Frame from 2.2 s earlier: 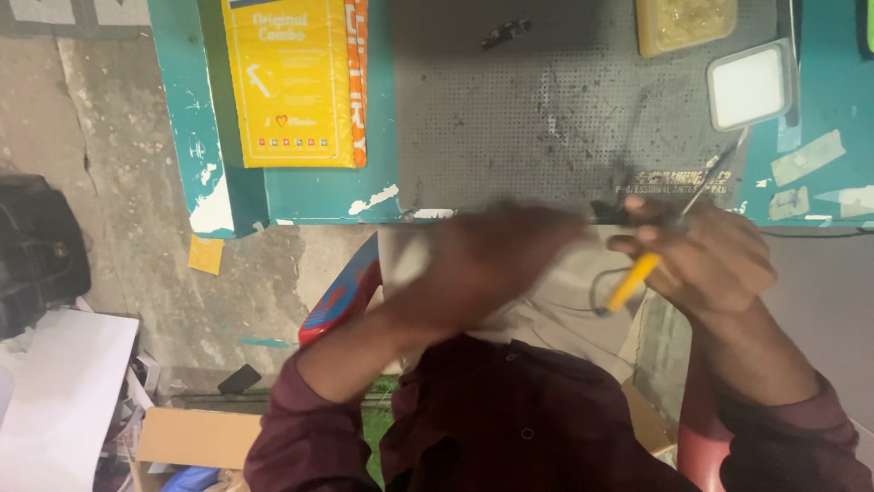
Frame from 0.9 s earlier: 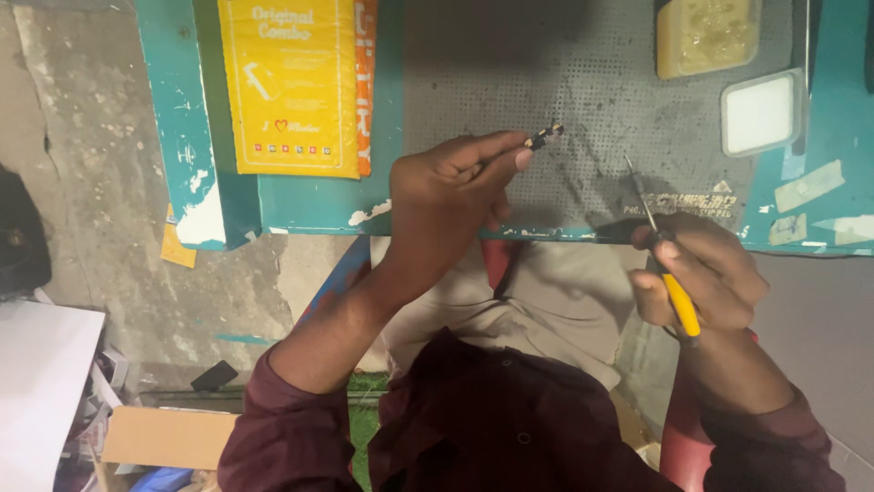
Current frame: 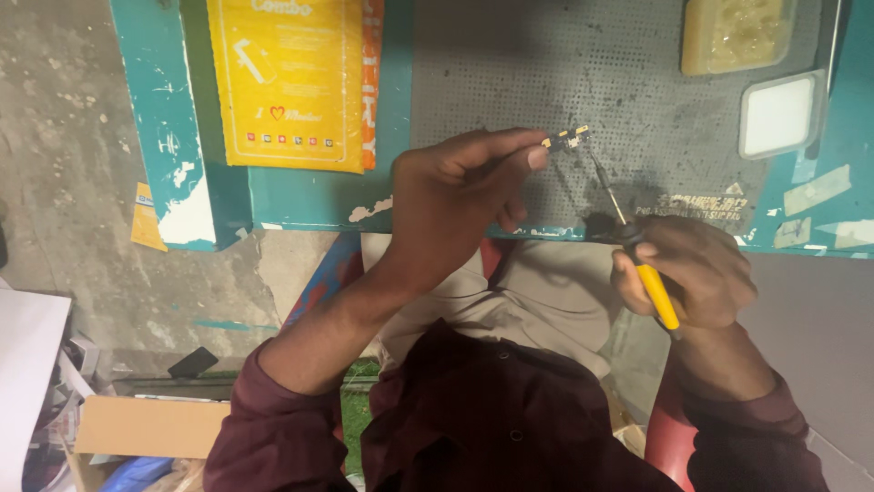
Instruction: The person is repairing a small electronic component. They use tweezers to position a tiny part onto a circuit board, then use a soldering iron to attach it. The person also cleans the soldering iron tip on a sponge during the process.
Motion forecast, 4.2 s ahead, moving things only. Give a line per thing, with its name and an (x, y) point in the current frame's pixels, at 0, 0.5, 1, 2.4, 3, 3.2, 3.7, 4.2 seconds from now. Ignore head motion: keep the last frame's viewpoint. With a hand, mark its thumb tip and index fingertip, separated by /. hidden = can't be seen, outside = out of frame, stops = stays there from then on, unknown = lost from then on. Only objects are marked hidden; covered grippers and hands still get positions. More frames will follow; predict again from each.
yellow-handled soldering iron: (632, 241) (624, 235) (628, 234) (636, 224) (640, 232) (646, 224) (664, 247) (679, 260)
small black circuit board: (564, 137) (567, 143) (567, 145) (564, 141) (591, 136) (591, 119) (585, 139) (597, 156)
left hand: (535, 159)/(544, 137) (537, 163)/(547, 141) (534, 163)/(547, 141) (541, 157)/(540, 136) (560, 148)/(555, 126) (555, 131)/(551, 116) (556, 137)/(553, 124) (564, 158)/(571, 127)
right hand: (617, 247)/(651, 247) (608, 243)/(646, 240) (613, 242)/(649, 240) (624, 228)/(661, 229) (627, 229)/(661, 233) (631, 223)/(669, 228) (649, 243)/(690, 240) (665, 251)/(712, 252)

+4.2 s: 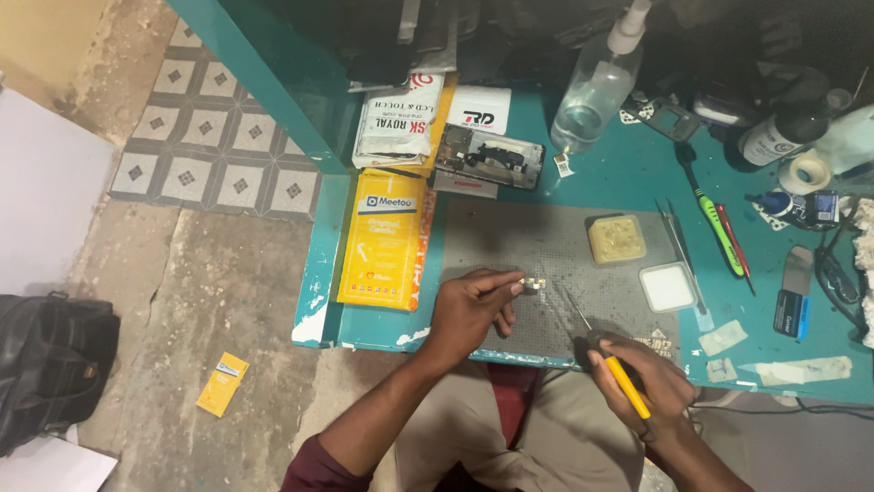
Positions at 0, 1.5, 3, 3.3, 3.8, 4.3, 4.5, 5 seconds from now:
yellow-handled soldering iron: (601, 348) (589, 358) (578, 355) stops
left hand: (518, 289)/(523, 278) (517, 300)/(523, 283) stops
right hand: (594, 347)/(613, 337) (580, 365)/(598, 356) (569, 360)/(585, 355) stops

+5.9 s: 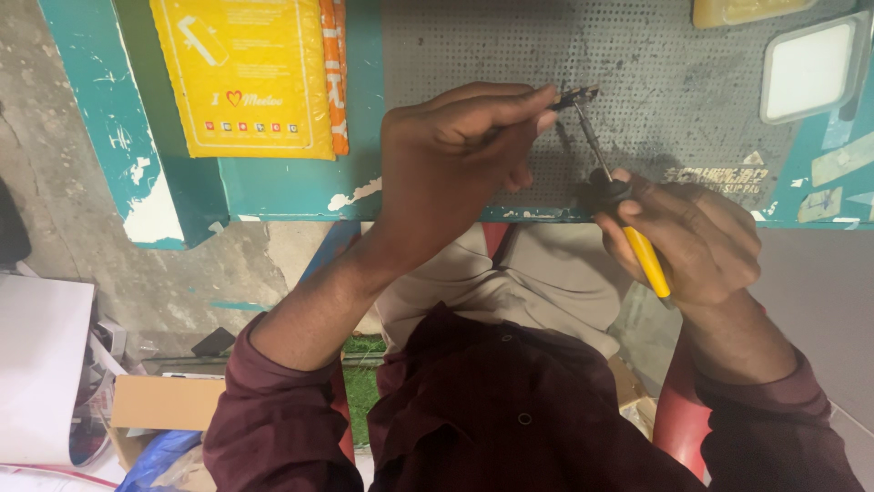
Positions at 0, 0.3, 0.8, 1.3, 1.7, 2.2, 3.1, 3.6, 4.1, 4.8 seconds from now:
yellow-handled soldering iron: (619, 197) (619, 197) (619, 198) (619, 198) (620, 195) (618, 197) (616, 201) (636, 207) stops
right hand: (596, 210)/(633, 207) (597, 211)/(633, 208) (594, 209)/(630, 206) (599, 210)/(635, 207) (598, 208)/(633, 205) (596, 209)/(631, 207) (597, 211)/(631, 211) (614, 215)/(648, 210) stops

